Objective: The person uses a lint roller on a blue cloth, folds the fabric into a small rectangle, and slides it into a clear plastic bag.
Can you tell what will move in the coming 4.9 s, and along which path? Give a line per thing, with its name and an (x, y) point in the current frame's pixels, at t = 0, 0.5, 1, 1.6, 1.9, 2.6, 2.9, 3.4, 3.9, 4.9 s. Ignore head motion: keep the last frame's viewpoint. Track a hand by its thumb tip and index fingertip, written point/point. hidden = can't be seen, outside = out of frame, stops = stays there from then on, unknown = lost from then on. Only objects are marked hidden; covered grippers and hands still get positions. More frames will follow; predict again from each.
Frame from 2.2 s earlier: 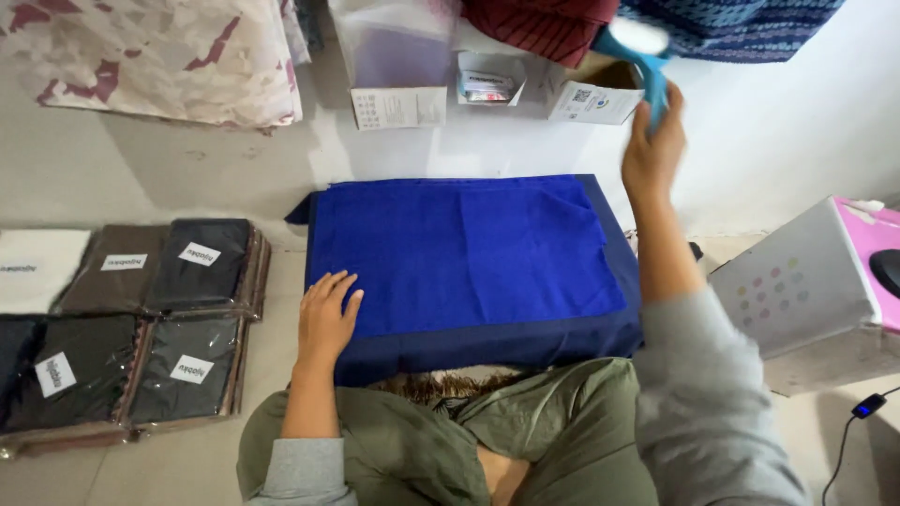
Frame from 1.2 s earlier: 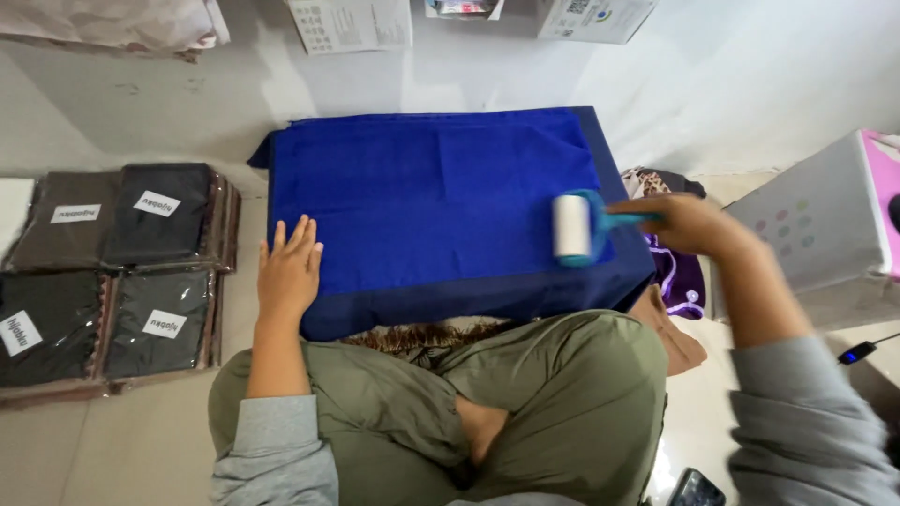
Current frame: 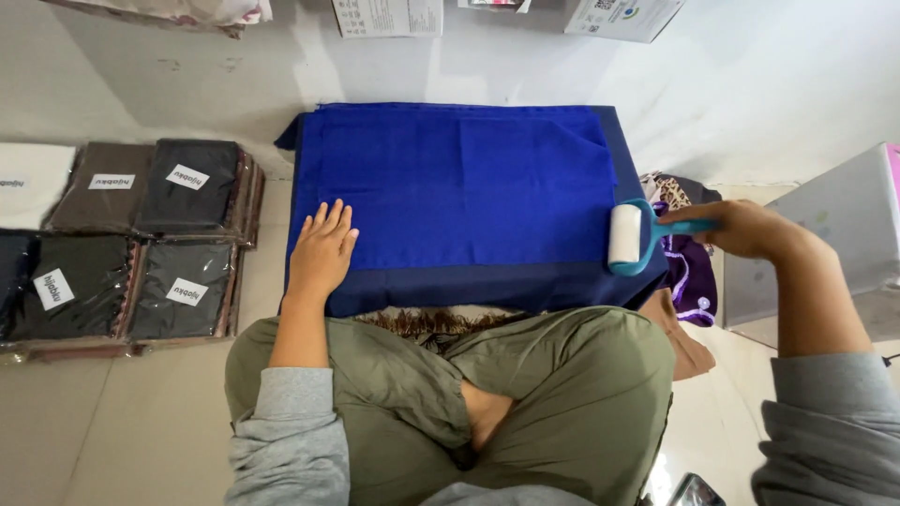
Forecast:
blue-handled lint roller: (645, 233) (398, 211) (628, 229) (448, 191) (535, 205) (471, 204) (437, 202) (633, 242) (611, 156) (575, 168)
right hand: (705, 234)/(658, 220) (438, 216)/(410, 199) (672, 247)/(647, 219) (486, 207)/(465, 184) (574, 224)/(557, 201) (514, 221)/(493, 199) (480, 213)/(456, 195) (688, 267)/(657, 239) (607, 186)/(618, 163) (578, 200)/(586, 176)

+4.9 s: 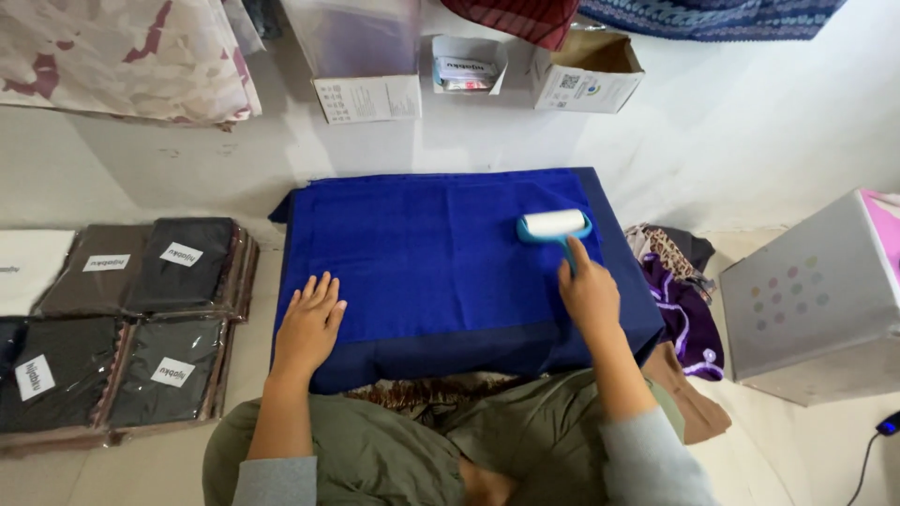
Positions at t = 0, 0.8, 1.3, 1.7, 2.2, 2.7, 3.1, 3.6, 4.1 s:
blue-handled lint roller: (558, 233) (575, 278) (571, 255) (579, 298) (493, 194) (547, 316) (468, 227) (518, 315) (583, 245)
right hand: (564, 263)/(570, 241) (578, 320)/(586, 288) (577, 296)/(583, 265) (597, 336)/(604, 304) (494, 223)/(501, 196) (558, 363)/(564, 322) (473, 255)/(477, 230) (533, 360)/(531, 323) (594, 280)/(599, 254)

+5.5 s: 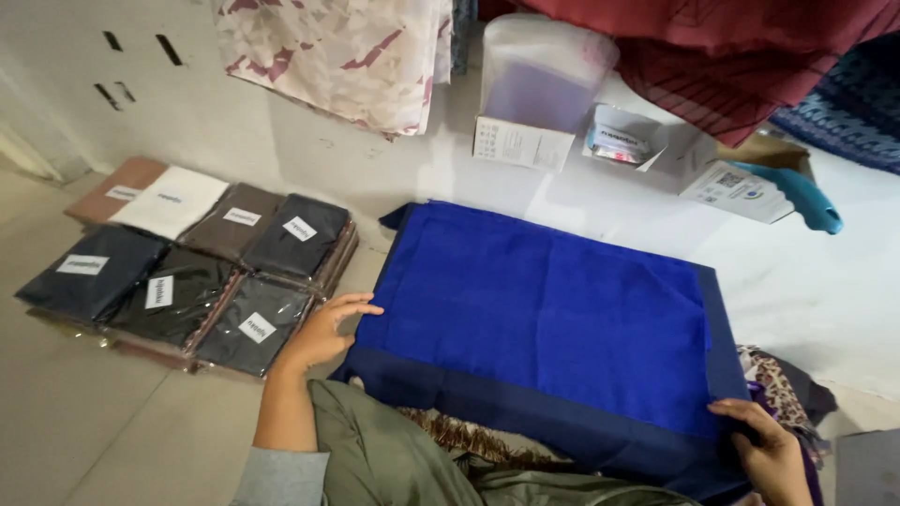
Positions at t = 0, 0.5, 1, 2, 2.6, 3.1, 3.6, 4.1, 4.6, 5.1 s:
royal blue cloth: (541, 309) (541, 309) (541, 309) (539, 303) (542, 297) (540, 314) (533, 307) (540, 305) (539, 270) (538, 277)
left hand: (345, 335)/(382, 313) (386, 331)/(396, 319) (356, 331)/(386, 317) (389, 328)/(390, 323) (374, 315)/(367, 309) (392, 267)/(383, 262) (398, 272)/(397, 268) (390, 269)/(387, 264) (426, 218)/(420, 215) (425, 213)/(413, 213)
right hand: (739, 446)/(712, 412) (714, 420)/(702, 405) (718, 426)/(702, 400) (707, 423)/(700, 398) (753, 409)/(742, 401) (720, 354)/(717, 347) (693, 351)/(686, 343) (732, 366)/(730, 362) (682, 274)/(682, 275) (674, 270)/(677, 272)

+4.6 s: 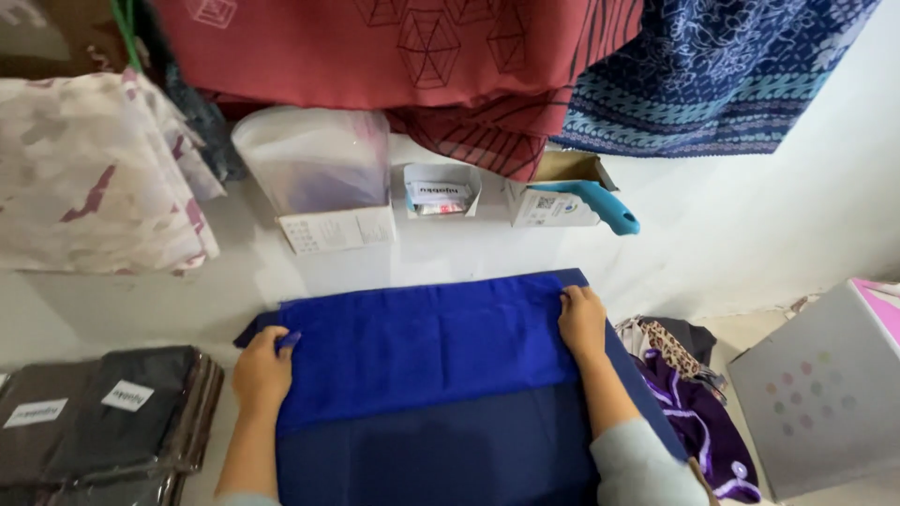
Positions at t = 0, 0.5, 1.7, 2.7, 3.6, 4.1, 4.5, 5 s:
royal blue cloth: (433, 347) (436, 353) (448, 344) (447, 345) (444, 347) (453, 416) outside outside
left hand: (291, 338)/(285, 336) (288, 333)/(276, 336) (307, 311)/(287, 318) (304, 312)/(291, 317) (286, 312)/(284, 305) (239, 471)/(264, 441) outside outside
right hand: (564, 295)/(565, 294) (557, 290)/(561, 290) (576, 278)/(572, 290) (574, 277)/(579, 281) (586, 277)/(585, 275) (639, 419)/(635, 414) (713, 489)/(712, 487) outside

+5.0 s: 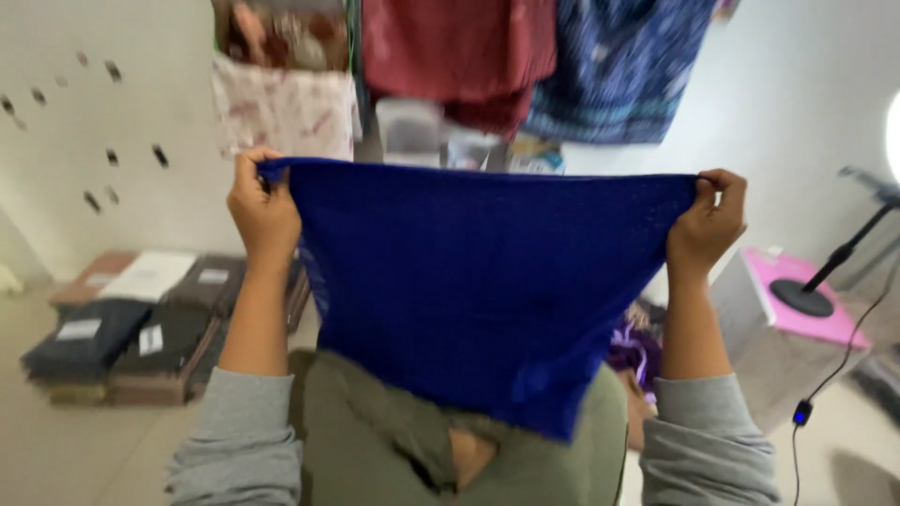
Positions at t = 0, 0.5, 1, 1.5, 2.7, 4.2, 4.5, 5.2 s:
blue-handled lint roller: (546, 159) (546, 159) (546, 159) (546, 159) (546, 159) (546, 159) (558, 156) (438, 303)
royal blue cloth: (478, 281) (495, 243) (470, 310) (463, 327) (457, 323) (469, 316) stops
left hand: (281, 161)/(276, 160) (290, 29)/(287, 27) (360, 232)/(355, 231) (373, 248)/(366, 240) (371, 246)/(364, 247) (339, 331)/(326, 322) (359, 265)/(352, 265) (354, 258)/(357, 255)
right hand: (712, 177)/(704, 177) (766, 72)/(756, 63) (579, 229)/(574, 221) (553, 249)/(551, 251) (550, 246)/(551, 247) (594, 331)/(596, 328) (556, 160)/(568, 150) (455, 321)/(451, 298)

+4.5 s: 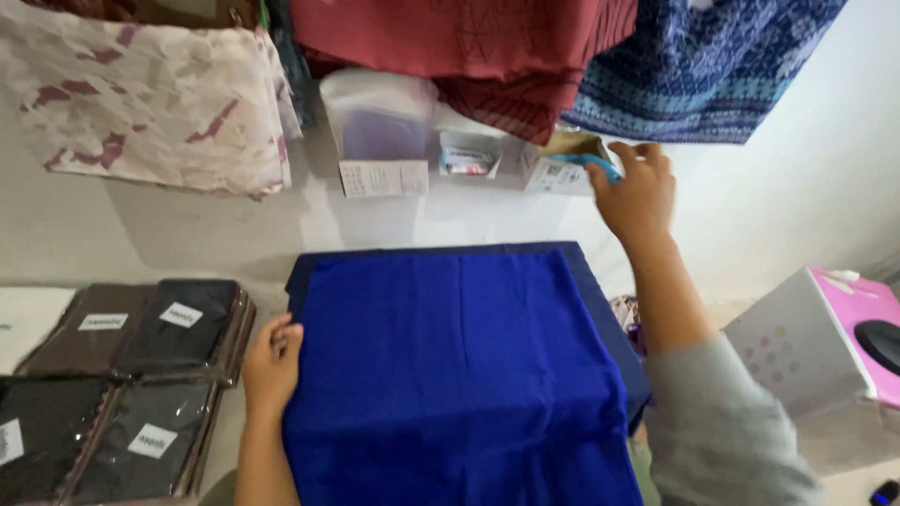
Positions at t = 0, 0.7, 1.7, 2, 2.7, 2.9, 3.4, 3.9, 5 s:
blue-handled lint roller: (592, 163) (418, 381) (436, 354) (392, 254) (476, 344) (451, 269) (503, 389) (496, 273) (534, 253)
left hand: (298, 328)/(289, 322) (289, 326)/(295, 311) (357, 349)/(341, 322) (357, 349)/(341, 321) (352, 345)/(338, 319) (348, 346)/(336, 319) (355, 356)/(343, 326) (375, 340)/(356, 315) (371, 342)/(352, 316)
right hand: (591, 171)/(609, 155) (442, 414)/(435, 381) (450, 393)/(448, 357) (393, 274)/(396, 252) (488, 381)/(488, 344) (452, 294)/(459, 270) (525, 431)/(522, 391) (505, 293)/(505, 275) (543, 272)/(545, 251)

